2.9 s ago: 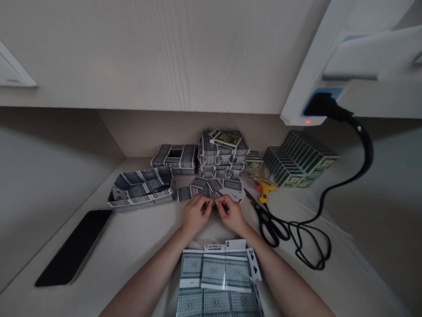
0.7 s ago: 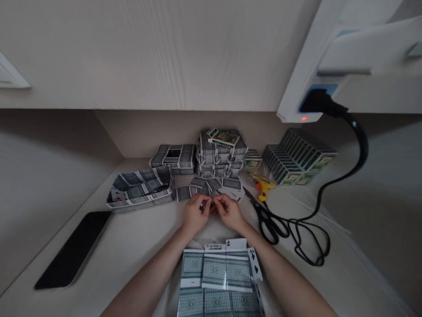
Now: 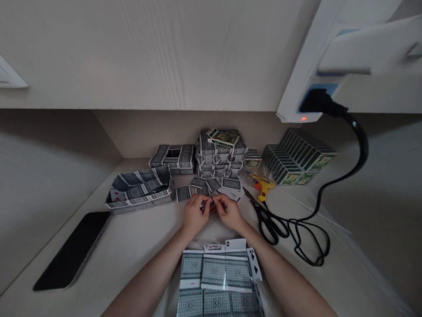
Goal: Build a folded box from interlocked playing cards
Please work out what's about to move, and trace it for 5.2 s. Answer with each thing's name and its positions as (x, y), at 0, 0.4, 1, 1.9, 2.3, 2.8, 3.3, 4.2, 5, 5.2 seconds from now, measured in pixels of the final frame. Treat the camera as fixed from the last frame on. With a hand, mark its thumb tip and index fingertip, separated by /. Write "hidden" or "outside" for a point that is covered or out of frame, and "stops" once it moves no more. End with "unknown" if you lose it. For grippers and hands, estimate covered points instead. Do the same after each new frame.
left hand: (209, 202)/(209, 203) (210, 202)/(209, 205) (208, 200)/(210, 195) (211, 201)/(213, 199) (208, 201)/(209, 197) (209, 201)/(210, 198) (209, 201)/(211, 197) (206, 200)/(210, 192) (207, 201)/(210, 197) (206, 201)/(210, 196)
right hand: (215, 202)/(212, 203) (215, 204)/(212, 204) (214, 203)/(213, 194) (217, 198)/(215, 197) (215, 200)/(215, 202) (216, 203)/(215, 204) (216, 200)/(217, 201) stops

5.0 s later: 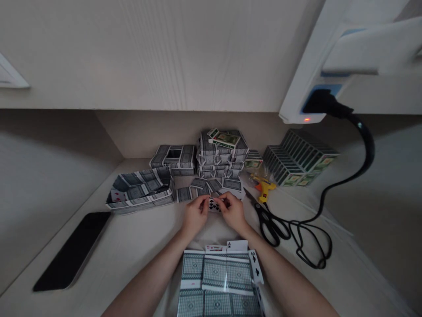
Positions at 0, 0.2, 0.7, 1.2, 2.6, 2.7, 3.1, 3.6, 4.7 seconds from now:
folded black-suit playing card: (214, 205) (213, 204) (213, 206) (215, 204) (202, 202) (204, 201) (204, 189) (213, 197) (213, 204)
folded red-faced playing card: hidden hidden hidden (218, 205) (216, 203) (219, 199) (230, 192) (223, 195) (219, 204)
left hand: (208, 201)/(211, 198) (207, 202)/(210, 197) (205, 199)/(207, 194) (210, 203)/(215, 193) (200, 196)/(202, 192) (200, 196)/(202, 194) (201, 194)/(199, 192) (216, 206)/(212, 199) (214, 215)/(214, 210)
right hand: (217, 200)/(218, 202) (216, 200)/(219, 202) (218, 201)/(220, 205) (218, 201)/(213, 204) (220, 196)/(216, 202) (224, 193)/(219, 199) (239, 185)/(225, 190) (229, 189)/(221, 192) (219, 196)/(217, 199)

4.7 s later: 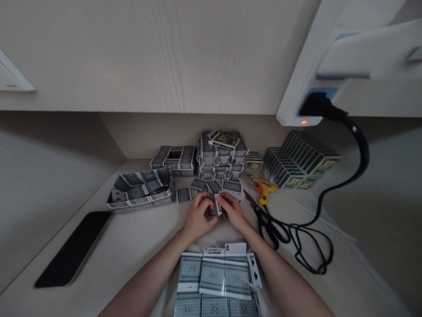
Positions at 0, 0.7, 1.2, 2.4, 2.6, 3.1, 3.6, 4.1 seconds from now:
folded black-suit playing card: (212, 205) (213, 204) (213, 204) (215, 198) (216, 198) (213, 196) (211, 199) (211, 200)
left hand: (213, 216)/(212, 211) (211, 214)/(211, 212) (215, 214)/(214, 212) (209, 201)/(210, 196) (215, 205)/(212, 197) (211, 208)/(207, 191) (206, 209)/(209, 191) (205, 209)/(209, 192)
right hand: (217, 198)/(216, 201) (217, 197)/(215, 202) (215, 198)/(216, 203) (214, 206)/(217, 190) (213, 210)/(215, 191) (221, 197)/(217, 189) (218, 199)/(215, 195) (217, 202)/(216, 199)

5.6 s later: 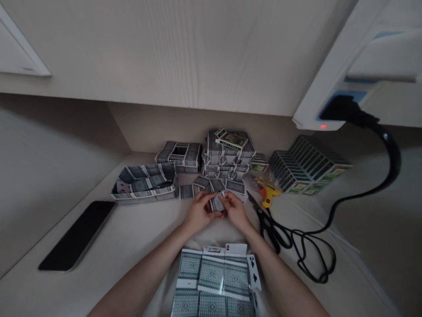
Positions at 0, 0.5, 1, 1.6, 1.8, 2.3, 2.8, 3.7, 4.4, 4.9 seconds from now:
folded black-suit playing card: (217, 203) (216, 196) (212, 215) (210, 215) (210, 215) (212, 215) (207, 205) (198, 213) stops
flat court playing card: hidden hidden (232, 188) (229, 191) (231, 187) (231, 188) (226, 193) (221, 208) (223, 205) (219, 209)
left hand: (219, 214)/(217, 195) (216, 207)/(211, 189) (204, 218)/(218, 208) (203, 202)/(210, 201) (206, 201)/(212, 198) (221, 226)/(223, 206) (213, 209)/(215, 193) (206, 220)/(205, 202) stops
right hand: (220, 197)/(220, 200) (236, 192)/(232, 191) (235, 198)/(238, 187) (229, 197)/(236, 187) (237, 193)/(236, 188) (237, 191)/(237, 190) (229, 196)/(234, 194) (227, 207)/(226, 208) (228, 205)/(227, 207) (223, 210)/(225, 214)

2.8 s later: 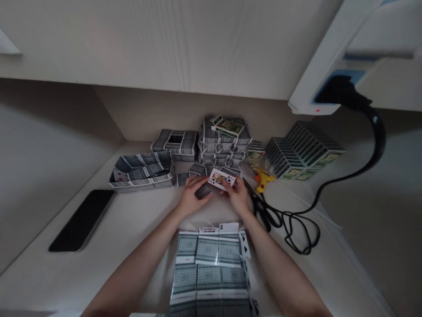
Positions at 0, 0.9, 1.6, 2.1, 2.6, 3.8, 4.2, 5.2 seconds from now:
folded black-suit playing card: (203, 191) (195, 199) (196, 198) (196, 199) (197, 203) (194, 196) (189, 192) (191, 192)
flat court playing card: (222, 180) (217, 194) (219, 191) (215, 194) (216, 197) (207, 190) (203, 185) (203, 187)
folded gray card unit: (211, 172) (211, 172) (211, 172) (211, 172) (211, 172) (211, 172) (212, 177) (217, 187)
left hand: (210, 194)/(211, 179) (202, 205)/(201, 188) (203, 205)/(203, 190) (204, 206)/(202, 189) (205, 210)/(204, 191) (201, 203)/(198, 186) (197, 198)/(189, 183) (197, 198)/(192, 184)
right hand: (225, 182)/(229, 180) (222, 193)/(222, 193) (223, 191)/(222, 192) (219, 195)/(220, 199) (220, 197)/(220, 200) (225, 189)/(222, 193) (212, 190)/(210, 171) (216, 196)/(216, 185)

